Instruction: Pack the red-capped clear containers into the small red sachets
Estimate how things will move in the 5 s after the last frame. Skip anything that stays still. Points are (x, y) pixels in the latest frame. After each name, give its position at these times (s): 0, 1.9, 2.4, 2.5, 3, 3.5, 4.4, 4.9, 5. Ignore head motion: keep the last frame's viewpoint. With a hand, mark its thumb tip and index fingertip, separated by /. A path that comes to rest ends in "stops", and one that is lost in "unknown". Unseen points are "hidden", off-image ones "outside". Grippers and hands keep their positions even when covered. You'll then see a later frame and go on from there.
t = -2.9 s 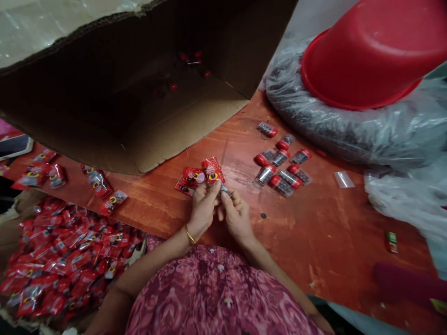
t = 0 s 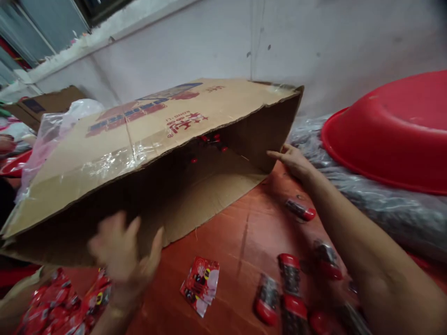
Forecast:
large cardboard box: hidden (172, 160) (166, 173) (165, 177) (144, 179) (131, 194) (123, 240) stops
bunch of red-capped clear containers: (210, 146) (210, 146) (253, 198) (252, 197) (268, 247) (277, 268) (293, 278) stops
small red sachet: hidden hidden hidden hidden hidden hidden (195, 302) (194, 309) (202, 324)

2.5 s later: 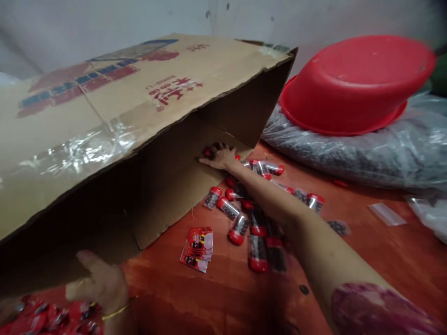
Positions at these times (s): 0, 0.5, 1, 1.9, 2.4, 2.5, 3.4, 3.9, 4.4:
large cardboard box: (140, 154) (106, 159) (95, 175) (104, 200) stops
bunch of red-capped clear containers: (230, 167) (243, 207) (256, 220) (270, 211) stops
small red sachet: hidden hidden hidden (195, 262) (194, 266) (204, 271) (223, 317) (225, 306) outside
red-capped clear container: hidden hidden hidden hidden hidden hidden hidden (283, 316) outside
left hand: (86, 249)/(69, 240) (88, 251)/(93, 246) (76, 280)/(32, 282) (198, 267)/(196, 250) (190, 265)/(194, 253) (196, 276)/(199, 258) (221, 314)/(217, 309) (225, 305)/(219, 302) outside/(236, 319)
right hand: (199, 159)/(209, 147) (223, 206)/(217, 188) (231, 252)/(221, 227) (245, 309)/(235, 286) (216, 293)/(209, 285) (204, 289)/(204, 288) (277, 326)/(262, 303) outside/(274, 321) outside

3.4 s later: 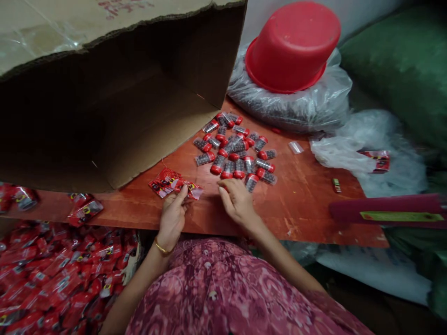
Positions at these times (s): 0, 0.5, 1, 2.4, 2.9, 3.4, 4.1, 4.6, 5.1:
small red sachet: (191, 190) (193, 187) (198, 192) (178, 184) (171, 191) (178, 188) (185, 187) (93, 210) hidden
red-capped clear container: hidden (227, 192) (217, 206) (196, 191) (180, 192) (188, 191) (187, 190) (97, 210) hidden
red-capped clear container: hidden hidden hidden hidden hidden hidden (217, 164) (217, 167) (215, 177)
left hand: (189, 184)/(188, 190) (192, 183)/(189, 189) (201, 189)/(199, 190) (190, 184)/(195, 194) (182, 193)/(186, 194) (186, 184)/(187, 187) (198, 190)/(199, 192) (93, 208)/(112, 201) (177, 181)/(172, 177)
right hand: (221, 189)/(215, 186) (225, 199)/(223, 198) (214, 206)/(216, 212) (197, 201)/(200, 198) (186, 199)/(193, 195) (191, 197)/(196, 200) (194, 200)/(198, 206) (209, 173)/(213, 161) (212, 183)/(214, 171)

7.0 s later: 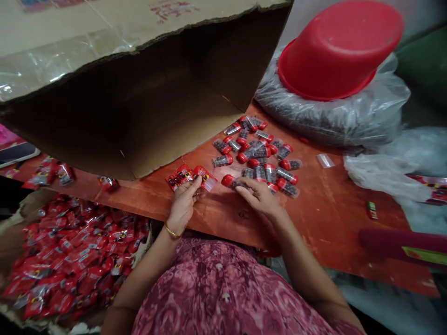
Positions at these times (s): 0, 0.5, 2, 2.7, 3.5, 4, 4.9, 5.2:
small red sachet: (204, 178) (209, 182) (193, 185) (105, 200) stops
red-capped clear container: (233, 183) (225, 197) (196, 188) (107, 199) stops
small red sachet: hidden hidden hidden (192, 181) (213, 172) (202, 184) (210, 180) (210, 182)
red-capped clear container: hidden hidden (245, 177) (242, 182) (243, 176) (245, 175) (227, 195) (226, 195)
left hand: (204, 176)/(201, 182) (212, 182)/(211, 184) (206, 185)/(209, 198) (198, 183)/(191, 176) (209, 183)/(206, 178) (207, 181)/(202, 186) (214, 178)/(211, 186) (213, 182)/(211, 190)
right hand: (235, 187)/(232, 187) (230, 193)/(227, 200) (203, 192)/(208, 197) (250, 185)/(242, 173) (218, 178)/(215, 184) (234, 184)/(225, 181) (231, 199)/(228, 195) (230, 196)/(227, 192)

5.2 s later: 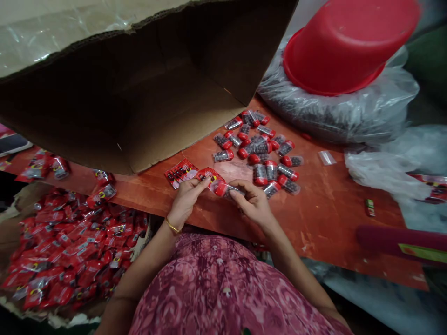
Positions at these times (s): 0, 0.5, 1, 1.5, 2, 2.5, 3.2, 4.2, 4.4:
small red sachet: (210, 178) (210, 179) (201, 183) (184, 186) (120, 184) stops
red-capped clear container: (226, 191) (224, 189) (212, 191) (188, 188) (122, 184) stops
small red sachet: hidden hidden hidden hidden (185, 173) (187, 167) (209, 166) (206, 175) (206, 176)
red-capped clear container: hidden hidden (260, 174) (260, 174) (235, 176) (232, 179) (238, 177) (237, 176) (230, 182)
left hand: (213, 178)/(211, 186) (222, 188)/(216, 183) (216, 181)/(213, 180) (195, 184)/(198, 184) (172, 175)/(175, 176) (188, 168)/(190, 167) (207, 175)/(203, 164) (206, 174)/(202, 179) (205, 174)/(202, 178)
right hand: (231, 192)/(228, 188) (226, 188)/(225, 185) (219, 193)/(218, 190) (204, 191)/(213, 191) (240, 181)/(230, 172) (232, 187)/(226, 182) (215, 171)/(213, 178) (223, 178)/(226, 176) (233, 193)/(231, 188)

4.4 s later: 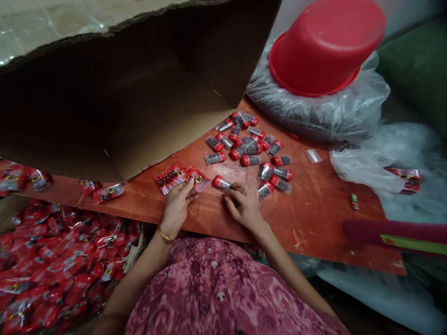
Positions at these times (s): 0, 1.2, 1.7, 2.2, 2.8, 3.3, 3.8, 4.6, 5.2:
small red sachet: (198, 180) (203, 181) (200, 182) (194, 184) (200, 180) (198, 185) (184, 187) hidden hidden
red-capped clear container: (223, 184) (219, 197) (216, 191) (206, 193) (206, 189) (201, 188) (186, 190) hidden hidden
red-capped clear container: (265, 191) (265, 191) (265, 191) (265, 191) (265, 191) (265, 191) (265, 191) (241, 182) (242, 183)
left hand: (196, 178)/(194, 182) (202, 181)/(204, 181) (213, 189)/(208, 187) (209, 182)/(207, 177) (204, 185)/(211, 190) (208, 188)/(210, 193) (198, 193)/(201, 196) (130, 191)/(137, 192) (181, 173)/(181, 170)
right hand: (226, 195)/(224, 190) (223, 198)/(222, 195) (220, 192)/(219, 190) (213, 193)/(213, 189) (212, 190)/(213, 189) (209, 192)/(211, 189) (194, 196)/(199, 197) (236, 187)/(237, 175) (236, 187)/(239, 177)

